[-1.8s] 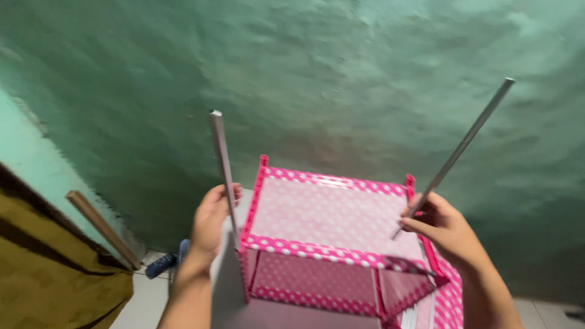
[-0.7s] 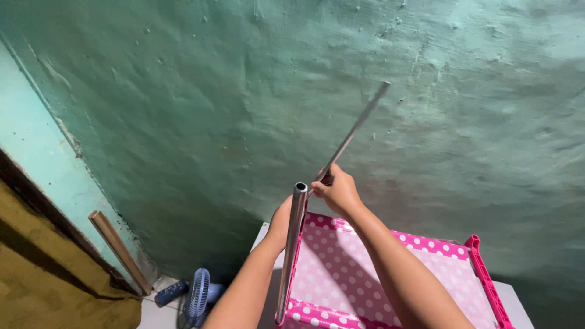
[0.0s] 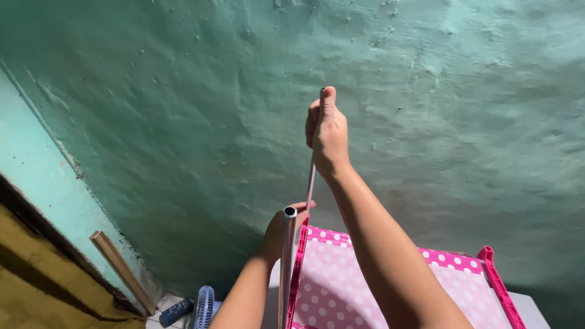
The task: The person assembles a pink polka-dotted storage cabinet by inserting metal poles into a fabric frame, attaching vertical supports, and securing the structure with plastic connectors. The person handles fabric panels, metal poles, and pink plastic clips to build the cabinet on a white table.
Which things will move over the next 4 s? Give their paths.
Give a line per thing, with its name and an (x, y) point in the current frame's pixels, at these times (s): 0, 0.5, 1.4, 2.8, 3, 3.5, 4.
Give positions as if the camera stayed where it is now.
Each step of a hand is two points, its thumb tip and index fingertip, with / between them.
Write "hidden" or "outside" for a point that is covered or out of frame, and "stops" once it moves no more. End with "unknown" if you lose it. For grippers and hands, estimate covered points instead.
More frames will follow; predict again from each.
left hand: (307, 214)/(312, 207) (308, 213)/(316, 206) outside/(273, 324) outside outside outside outside
right hand: (332, 91)/(316, 121) (331, 94)/(323, 127) outside/(572, 288) outside outside outside outside

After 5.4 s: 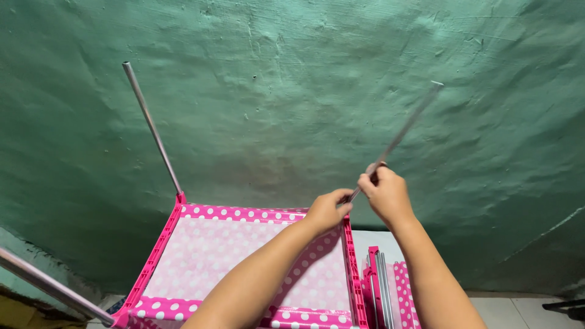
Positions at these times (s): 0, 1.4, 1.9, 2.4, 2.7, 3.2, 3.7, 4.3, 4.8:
silver metal pole: (395, 142) (370, 143) (357, 155) (451, 163) (428, 226) (427, 216) (430, 165) (368, 145) (367, 143)
left hand: (350, 205)/(352, 191) (350, 206)/(355, 200) (351, 212)/(356, 207) (357, 196)/(355, 190) (383, 249)/(385, 269) (365, 251)/(361, 269) (352, 226)/(346, 195) (349, 221)/(350, 204) (349, 220)/(350, 203)
right hand: (363, 176)/(368, 176) (404, 75)/(384, 110) (380, 84)/(366, 118) (470, 151)/(431, 174) (383, 238)/(393, 219) (453, 258)/(463, 251) (473, 142)/(437, 165) (380, 123)/(366, 147) (374, 125)/(365, 150)

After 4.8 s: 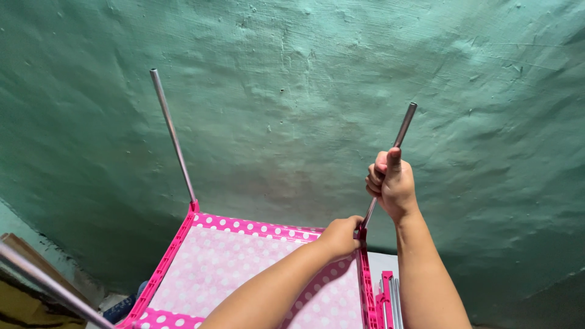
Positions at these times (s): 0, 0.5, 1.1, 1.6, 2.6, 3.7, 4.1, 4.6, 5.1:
pink plastic connector bar: (387, 302) (387, 302) (387, 302) outside outside outside outside hidden hidden
left hand: (362, 244)/(364, 226) outside/(321, 321) outside outside outside outside outside outside outside
right hand: (400, 152)/(387, 175) (427, 289)/(429, 275) outside outside outside outside outside outside outside

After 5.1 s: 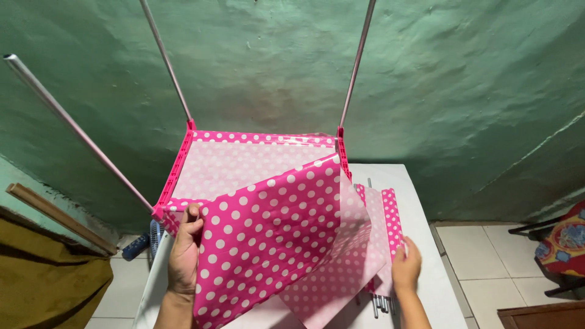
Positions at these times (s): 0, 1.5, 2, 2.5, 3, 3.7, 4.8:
large pink polka-dot fabric panel: (279, 242) (225, 127) (217, 125) (226, 114) (198, 97) (169, 94) (217, 218)
left hand: (198, 221)/(194, 216) outside (2, 90)/outside outside outside/(2, 87) (33, 130)/(36, 102) (128, 230)/(138, 220)
right hand: (394, 241)/(407, 230) outside outside outside outside outside (337, 195)/(337, 187)

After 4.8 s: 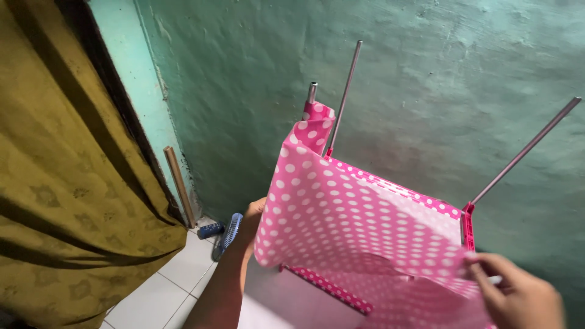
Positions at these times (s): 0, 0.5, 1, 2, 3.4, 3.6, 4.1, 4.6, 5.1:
large pink polka-dot fabric panel: (361, 233) (394, 192) (346, 183) (292, 130) (443, 129) (432, 138) (458, 133) (450, 128) (448, 132)
left hand: (282, 208)/(290, 205) (256, 153)/(265, 144) (313, 115)/(328, 97) (267, 87)/(266, 71) (302, 184)/(291, 190) (313, 189)/(293, 177) (469, 291)/(486, 309) (456, 284)/(463, 290) (453, 285)/(458, 294)
right hand: (474, 269)/(475, 261) (446, 116)/(447, 93) (333, 117)/(322, 92) (395, 119)/(395, 108) unknown

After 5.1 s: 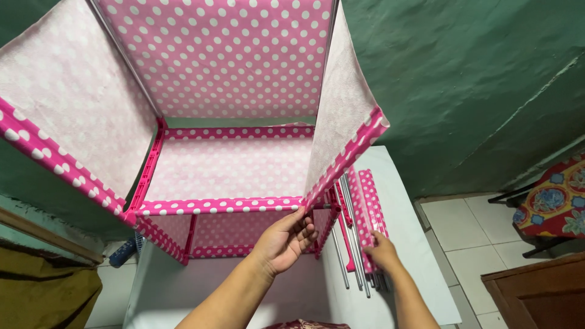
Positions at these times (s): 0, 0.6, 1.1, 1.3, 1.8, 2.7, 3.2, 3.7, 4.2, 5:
silver metal pole: hidden hidden hidden hidden (365, 226) (372, 235) (392, 256) (484, 163) (439, 91) outside
large pink polka-dot fabric panel: (227, 57) (227, 55) (227, 54) (227, 53) (226, 54) (224, 57) (224, 61) (217, 52) (202, 50) (206, 54)
small folded pink polka-dot fabric: (369, 218) (390, 213) (384, 213) (387, 216) (378, 222) stops
right hand: (362, 247)/(369, 229) (404, 240)/(413, 232) (401, 239)/(413, 226) (408, 232)/(421, 222) (367, 246)/(371, 247) (369, 261)/(377, 263) (404, 268)/(401, 271) (405, 213)/(414, 191) (366, 151)/(363, 145) (557, 9)/(515, 26)

